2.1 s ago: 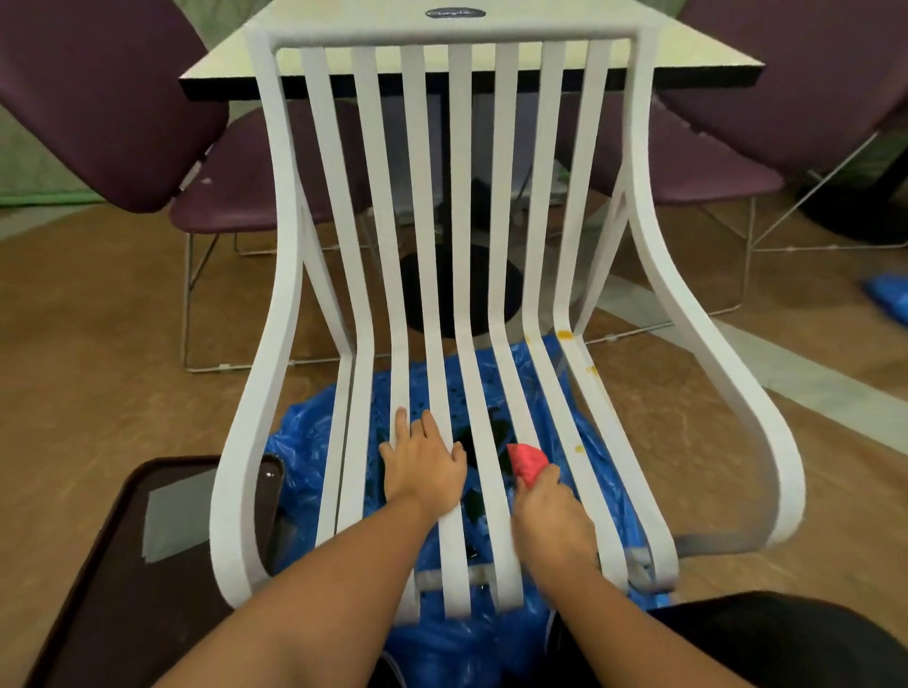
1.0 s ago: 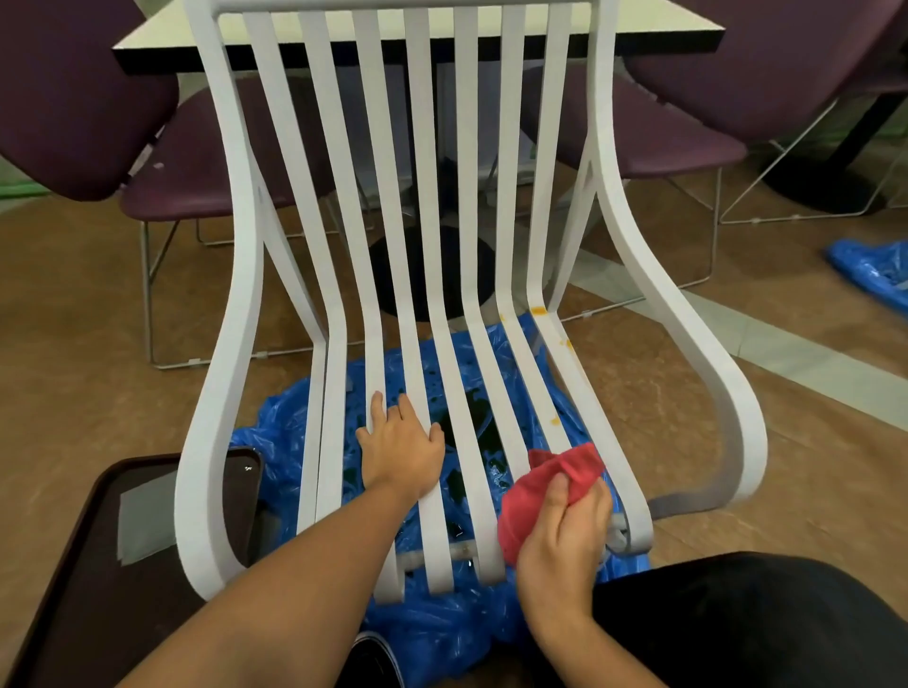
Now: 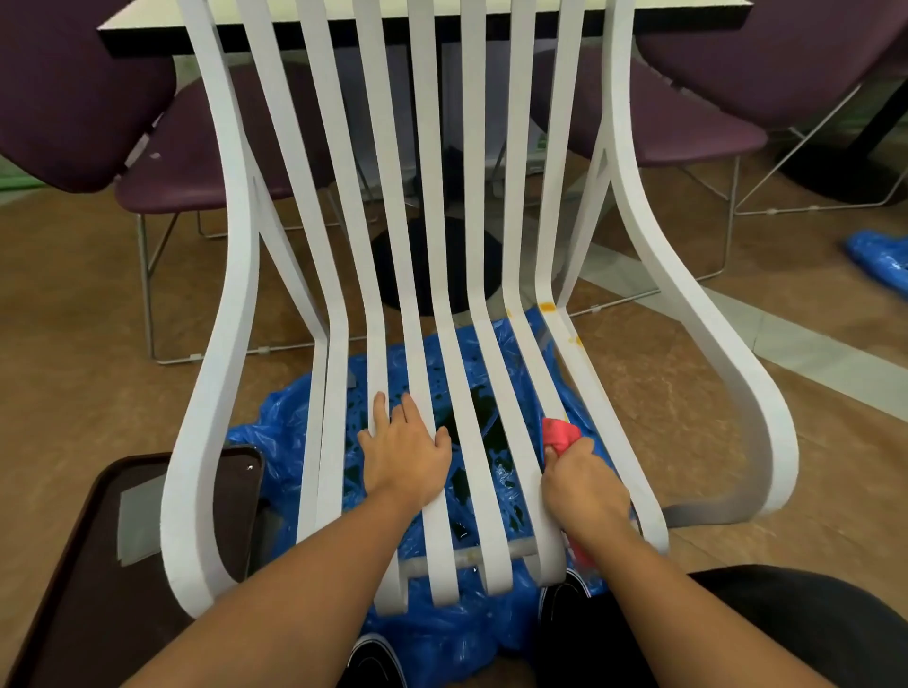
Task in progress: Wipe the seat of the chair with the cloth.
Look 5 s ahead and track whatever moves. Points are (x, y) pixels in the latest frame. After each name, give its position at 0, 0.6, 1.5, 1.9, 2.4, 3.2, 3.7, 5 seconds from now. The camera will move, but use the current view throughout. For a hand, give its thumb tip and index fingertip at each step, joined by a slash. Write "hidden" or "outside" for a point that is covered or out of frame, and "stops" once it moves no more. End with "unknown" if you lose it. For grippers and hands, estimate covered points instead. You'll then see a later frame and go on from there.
red cloth: (560, 434) (523, 345) (504, 280) (506, 263) (511, 314) (556, 434) (556, 424) (508, 301)
left hand: (440, 422)/(404, 400) (439, 420)/(405, 395) (443, 415)/(405, 387) (440, 415)/(405, 387) (434, 415)/(399, 392) (439, 421)/(416, 379) (445, 423)/(423, 383) (449, 420)/(426, 379)
right hand: (554, 446)/(577, 454) (517, 366)/(541, 358) (500, 295)/(524, 296) (500, 269)/(519, 278) (513, 341)/(537, 317) (556, 447)/(574, 452) (551, 433)/(570, 443) (506, 322)/(525, 318)

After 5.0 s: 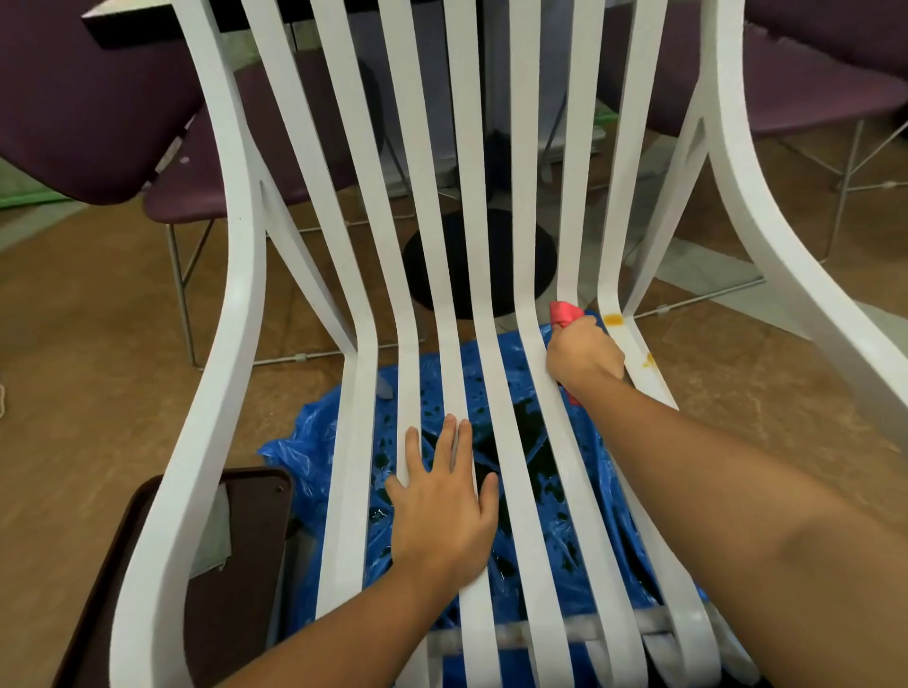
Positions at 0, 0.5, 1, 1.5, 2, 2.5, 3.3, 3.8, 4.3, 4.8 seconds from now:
red cloth: (565, 314) (562, 300) (593, 377) (657, 507) (707, 611) (840, 548) (666, 431) (613, 329) (601, 279) (612, 255)
right hand: (562, 339)/(585, 333) (558, 313)/(581, 323) (593, 387)/(618, 393) (655, 522)/(666, 543) (725, 610)/(695, 605) outside/(872, 505) (666, 439)/(685, 461) (614, 346)/(630, 347) (597, 283)/(622, 290) (606, 253)/(617, 270)

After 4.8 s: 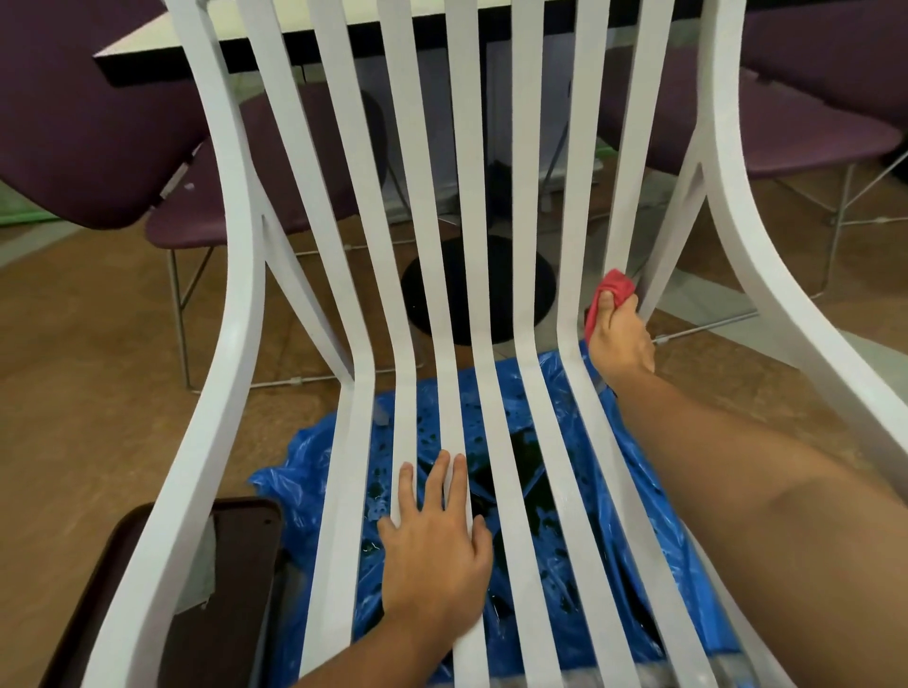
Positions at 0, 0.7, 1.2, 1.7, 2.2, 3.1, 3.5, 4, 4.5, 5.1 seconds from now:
red cloth: (611, 291) (611, 348) (652, 426) (669, 454) (637, 392) (605, 293) (605, 297) (612, 361) (664, 466) (722, 577)
right hand: (606, 289)/(617, 305) (607, 351)/(618, 372) (647, 432)/(663, 459) (667, 455)/(676, 491) (629, 392)/(644, 422) (602, 289)/(615, 300) (592, 306)/(614, 308) (619, 384)/(633, 377) (665, 479)/(687, 489) (718, 591)/(747, 621)

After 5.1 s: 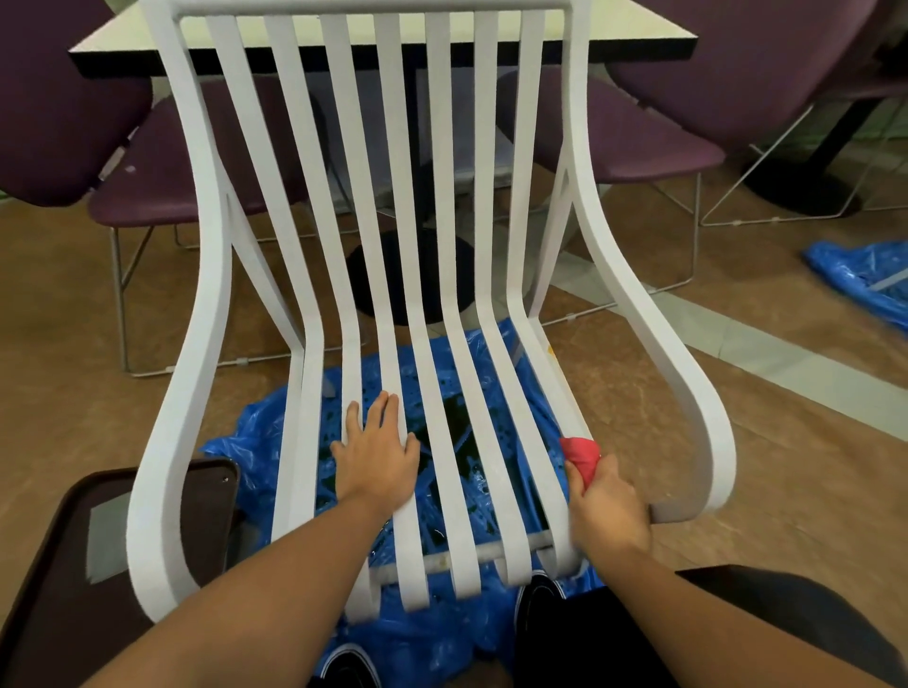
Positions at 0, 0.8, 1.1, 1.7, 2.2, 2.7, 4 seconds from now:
red cloth: (580, 455) (583, 459) (554, 398) (521, 325) (511, 281) (512, 257) (546, 333)
right hand: (577, 463)/(595, 481) (575, 465)/(592, 482) (545, 402)/(566, 415) (516, 331)/(535, 340) (502, 283)/(519, 296) (508, 253)/(516, 257) (546, 338)/(536, 334)

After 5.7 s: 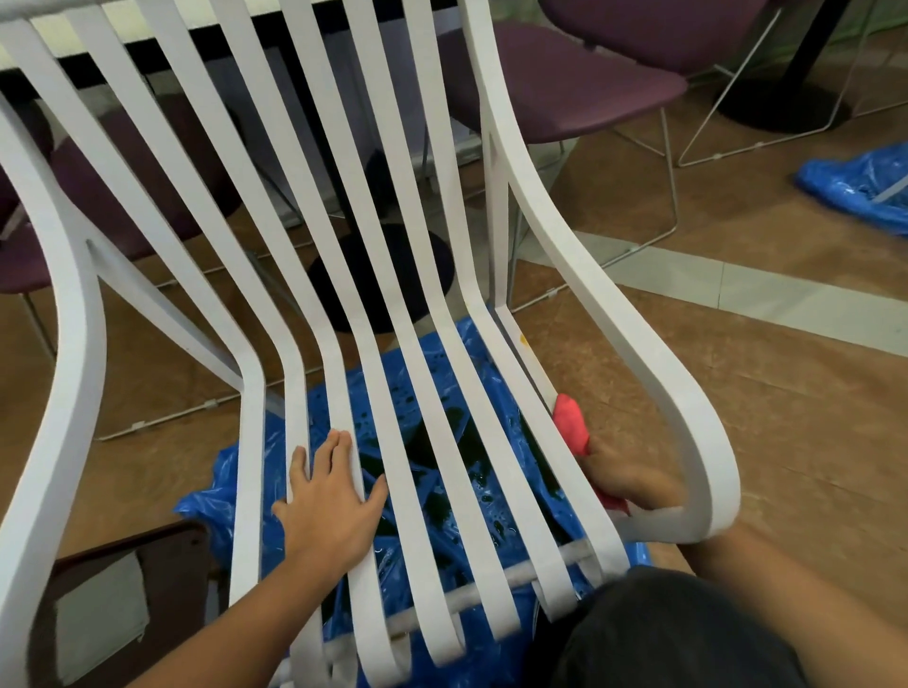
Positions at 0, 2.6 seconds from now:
red cloth: (572, 426) (556, 395)
left hand: (384, 470)/(345, 430) (395, 453)/(345, 427)
right hand: (563, 443)/(570, 447) (526, 383)/(538, 387)

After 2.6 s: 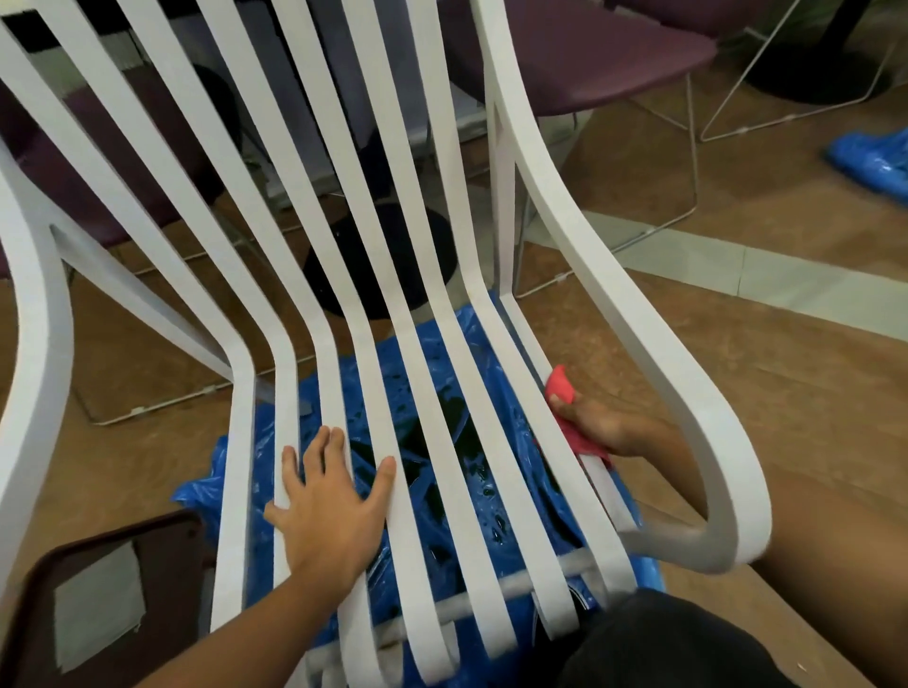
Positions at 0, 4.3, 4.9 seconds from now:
red cloth: (563, 397) (557, 384) (510, 304)
right hand: (531, 384)/(544, 387) (552, 388)/(568, 380) (508, 320)/(518, 310)

